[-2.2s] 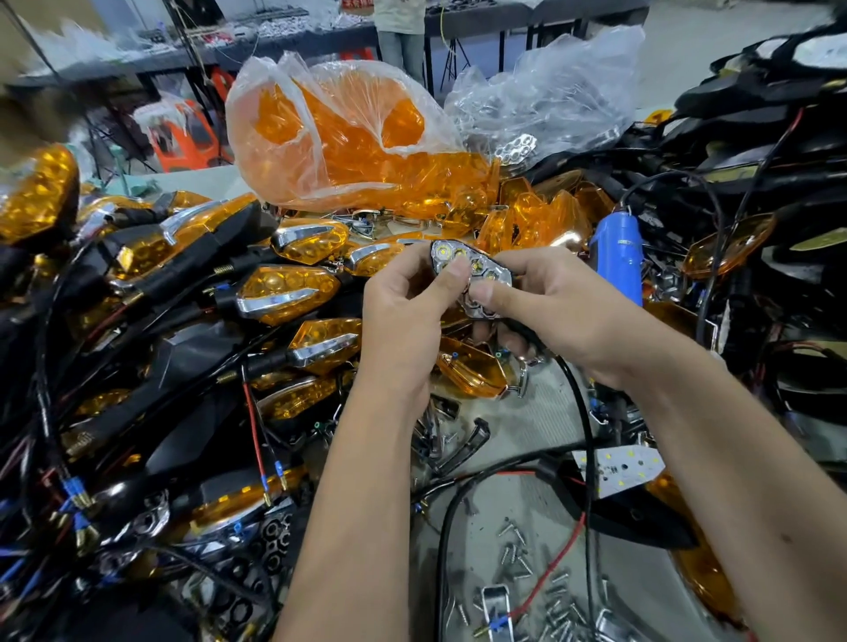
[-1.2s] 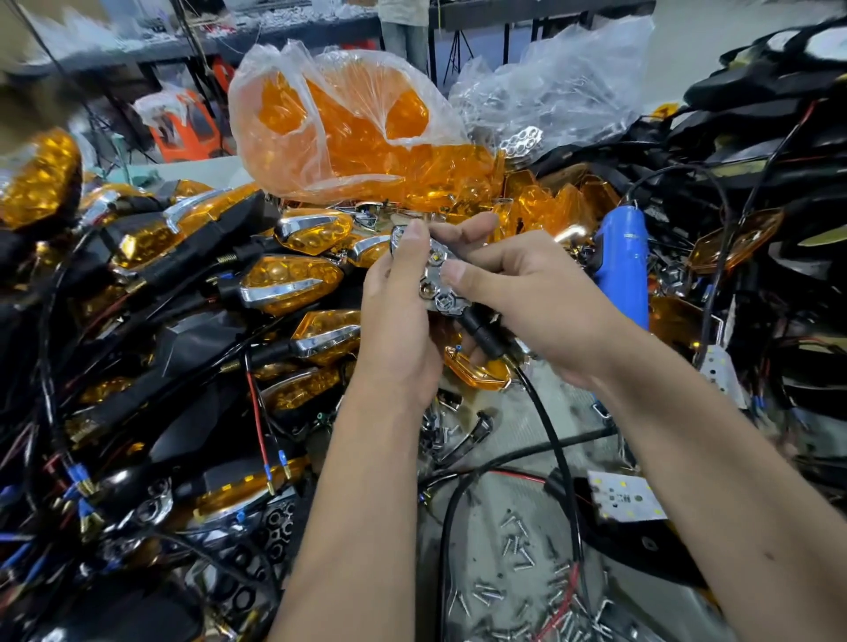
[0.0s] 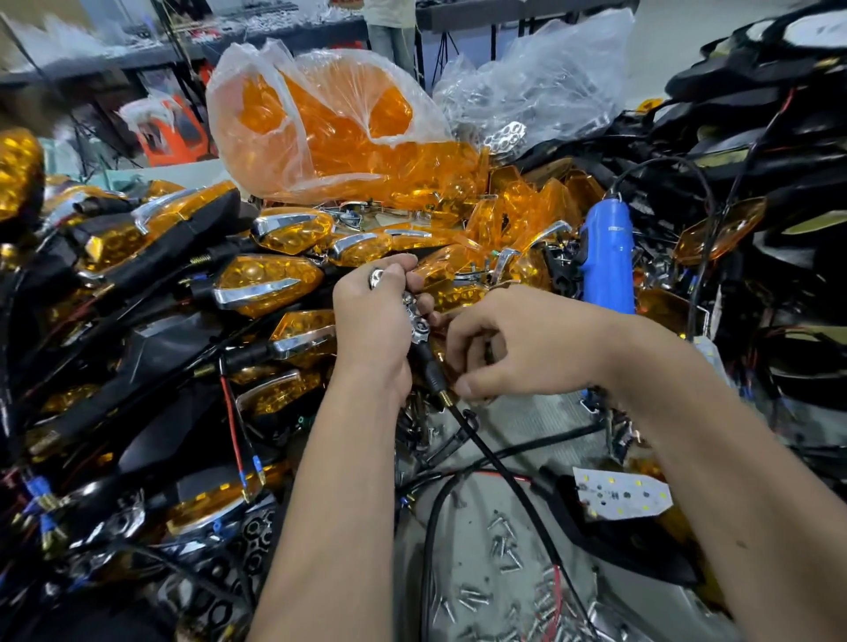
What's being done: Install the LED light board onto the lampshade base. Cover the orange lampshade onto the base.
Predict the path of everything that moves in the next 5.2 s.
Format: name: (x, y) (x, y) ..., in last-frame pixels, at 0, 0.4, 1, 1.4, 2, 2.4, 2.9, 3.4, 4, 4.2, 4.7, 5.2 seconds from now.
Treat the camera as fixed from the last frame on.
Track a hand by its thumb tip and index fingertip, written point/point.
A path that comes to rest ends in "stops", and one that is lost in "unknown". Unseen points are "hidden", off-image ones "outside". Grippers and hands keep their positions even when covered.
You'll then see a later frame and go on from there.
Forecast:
black lamp base with chrome LED reflector and cable: (410, 318) (397, 317) (419, 311) (419, 311) (427, 304) (424, 307) (430, 310) (435, 315) (449, 306) (452, 298) (471, 252) (475, 249)
orange lampshade with chrome strip: hidden (464, 316) (453, 253) (465, 250) (453, 280) (446, 286) (442, 281) (437, 281) (447, 286) (446, 277) (465, 272) (469, 269)
left hand: (392, 270)/(416, 263) (387, 252)/(397, 277) (387, 219)/(443, 262) (385, 238)/(406, 273) (392, 235)/(437, 256) (388, 233)/(434, 256) (392, 232)/(441, 254) (392, 226)/(435, 239) (416, 209)/(444, 231) (433, 207)/(435, 233) (430, 244)/(448, 232) (441, 245)/(457, 232)
right hand: (450, 384)/(459, 378) (475, 342)/(480, 342) (451, 278)/(448, 236) (468, 267)/(452, 225) (459, 290)/(450, 234) (457, 297)/(439, 234) (456, 290)/(432, 236) (445, 290)/(423, 237) (448, 291)/(446, 247) (436, 292)/(449, 259) (448, 295)/(485, 259) (452, 269)/(485, 256)

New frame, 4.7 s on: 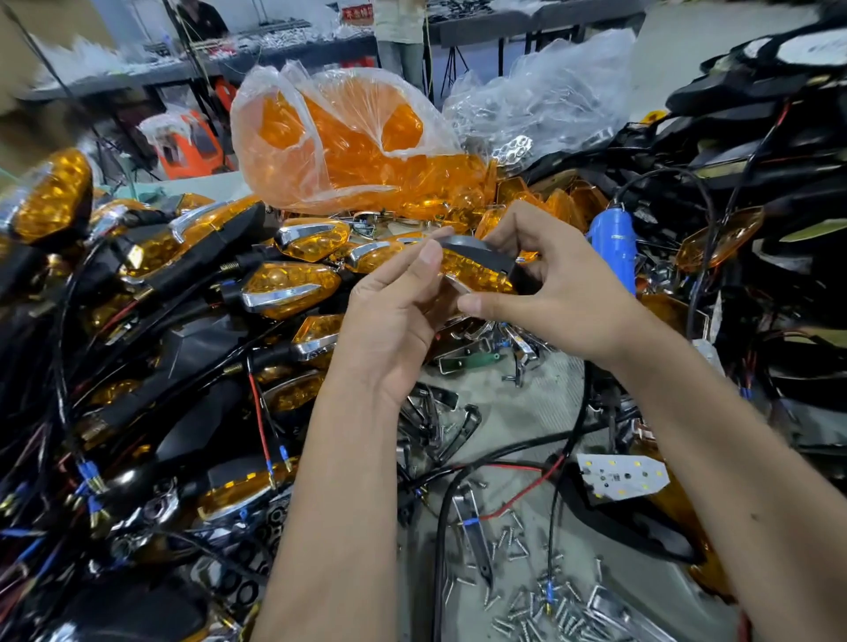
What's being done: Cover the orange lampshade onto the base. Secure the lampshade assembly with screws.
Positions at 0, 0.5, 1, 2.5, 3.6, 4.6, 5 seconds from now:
black lamp base with chrome LED reflector and cable: (479, 258) (483, 256) (449, 305) (439, 316) (472, 266) (489, 275) (494, 281)
orange lampshade with chrome strip: (474, 277) (478, 274) (465, 285) hidden (455, 293) (491, 255) (493, 263)
left hand: (441, 252)/(458, 240) (452, 252)/(466, 240) (368, 207)/(443, 260) (338, 230)/(416, 294) (438, 242)/(456, 252) (452, 264)/(455, 258) (450, 254)/(461, 254)
right hand: (458, 299)/(493, 265) (462, 275)/(493, 262) (453, 304)/(448, 322) (439, 341)/(413, 298) (468, 273)/(483, 276) (474, 290)/(483, 264) (466, 300)/(485, 263)

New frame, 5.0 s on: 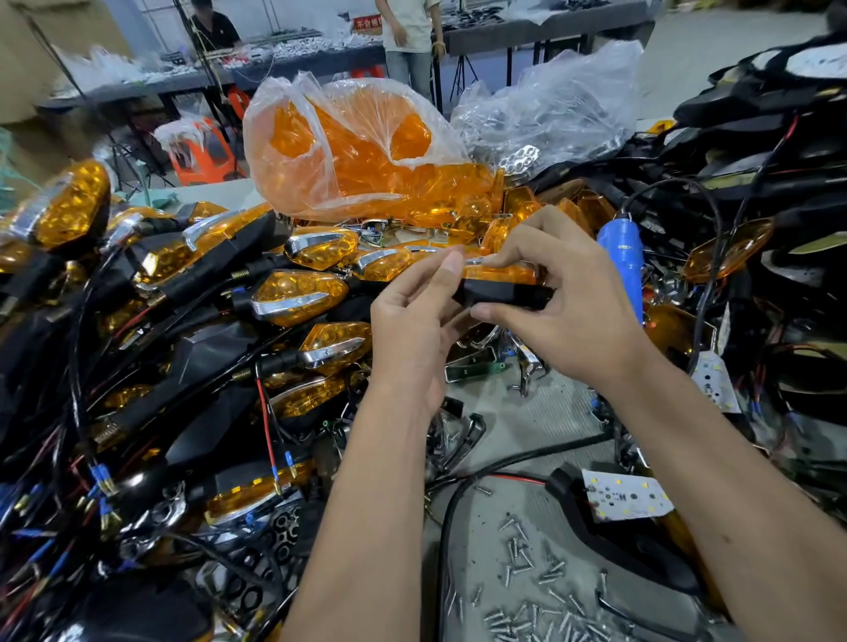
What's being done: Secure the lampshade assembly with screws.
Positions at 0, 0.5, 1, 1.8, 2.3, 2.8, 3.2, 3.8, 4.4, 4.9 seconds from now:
black lamp base with chrome LED reflector and cable: (500, 291) (495, 296) (500, 285) (503, 276) (502, 278) (494, 280) (488, 279) (494, 285) (462, 296) (477, 272)
orange lampshade with chrome strip: (499, 273) (498, 280) (495, 293) (498, 294) (497, 299) (489, 260) (485, 261) (500, 265) (478, 292) (491, 293)
left hand: (457, 264)/(467, 264) (454, 273)/(463, 272) (451, 283)/(468, 268) (457, 281)/(472, 262) (457, 277)/(466, 274) (470, 280)/(464, 249) (464, 284)/(462, 264) (475, 250)/(491, 262) (467, 258)/(481, 265) (479, 274)/(483, 271)
right hand: (472, 310)/(491, 273) (473, 297)/(480, 268) (476, 310)/(499, 275) (476, 296)/(496, 276) (478, 312)/(507, 271) (492, 300)/(498, 269) (494, 294)/(499, 267) (476, 292)/(485, 257) (499, 233)/(480, 253) (502, 254)/(485, 249)

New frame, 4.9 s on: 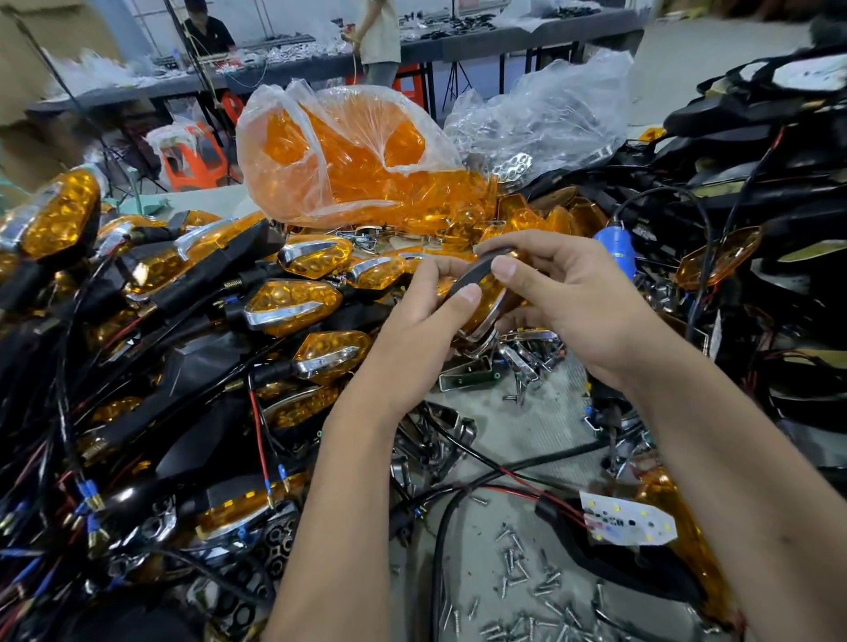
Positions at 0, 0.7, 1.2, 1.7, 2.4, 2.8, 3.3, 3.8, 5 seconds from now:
black lamp base with chrome LED reflector and cable: (471, 281) (481, 275) (479, 276) (475, 264) (480, 260) (559, 288) (574, 293) (559, 309) (500, 256)
orange lampshade with chrome strip: (486, 302) (494, 302) (496, 296) (502, 277) (511, 242) (526, 270) (545, 305) (563, 338) hidden
left hand: (473, 283)/(477, 280) (483, 288)/(473, 287) (488, 271)/(490, 286) (482, 268)/(469, 278) (504, 255)/(478, 256) (578, 309)/(530, 280) (570, 316)/(529, 331) (547, 286)/(563, 345) (476, 253)/(466, 201)
right hand: (497, 263)/(480, 258) (493, 285)/(485, 270) (492, 267)/(494, 271) (486, 256)/(481, 245) (501, 233)/(487, 217) (654, 191)/(594, 254) (641, 182)/(607, 255) (643, 192)/(590, 245) (497, 258)/(481, 235)

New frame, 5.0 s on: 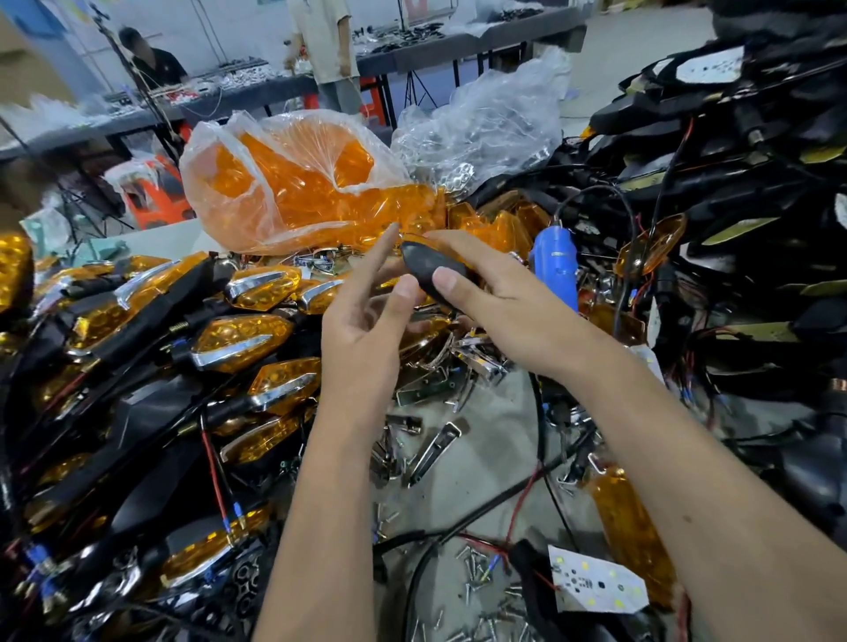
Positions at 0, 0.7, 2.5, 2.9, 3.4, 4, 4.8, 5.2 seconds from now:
black lamp base with chrome LED reflector and cable: (434, 271) (432, 299) hidden (340, 315) (353, 343) (361, 350) (405, 357) (404, 356)
orange lampshade with chrome strip: hidden (436, 281) hidden (350, 343) hidden hidden hidden hidden
left hand: (409, 272)/(393, 223) (410, 301)/(399, 279) unknown
right hand: (431, 273)/(416, 253) (425, 318)/(430, 288) (455, 562)/(447, 548) (453, 566)/(449, 553) (434, 495)/(455, 492) (399, 405)/(417, 395) (396, 336)/(412, 335) (409, 338)/(404, 331)

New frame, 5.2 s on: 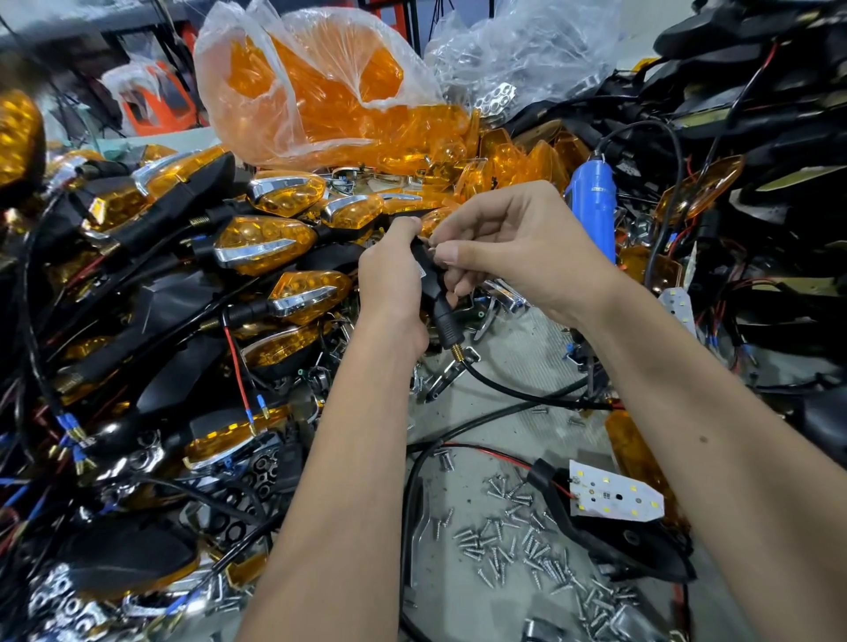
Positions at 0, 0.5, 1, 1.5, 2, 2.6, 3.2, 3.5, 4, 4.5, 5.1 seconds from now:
black lamp base with chrome LED reflector and cable: (429, 278) (430, 273) (437, 268) (436, 284) (404, 300) (392, 295) (497, 292) (486, 285) (469, 279) stops
small silver screw: (431, 249) (444, 254) (447, 237) (426, 246) hidden hidden (482, 225) (479, 231) (474, 256) stops
left hand: (423, 225)/(435, 243) (422, 213)/(435, 244) (426, 199)/(453, 237) (421, 214)/(470, 239) (386, 233)/(408, 252) (371, 233)/(394, 255) (467, 222)/(524, 271) (455, 226)/(502, 262) (435, 229)/(464, 259) (433, 224)/(464, 262) (429, 225)/(453, 264)
right hand: (439, 256)/(436, 247) (449, 258)/(452, 257) (450, 237)/(450, 236) (431, 247)/(429, 241) (412, 253)/(414, 261) (393, 267)/(390, 265) (487, 224)/(485, 225) (485, 240)/(483, 234) (480, 250)/(475, 252) (474, 250)/(474, 254) (472, 253)/(474, 256)

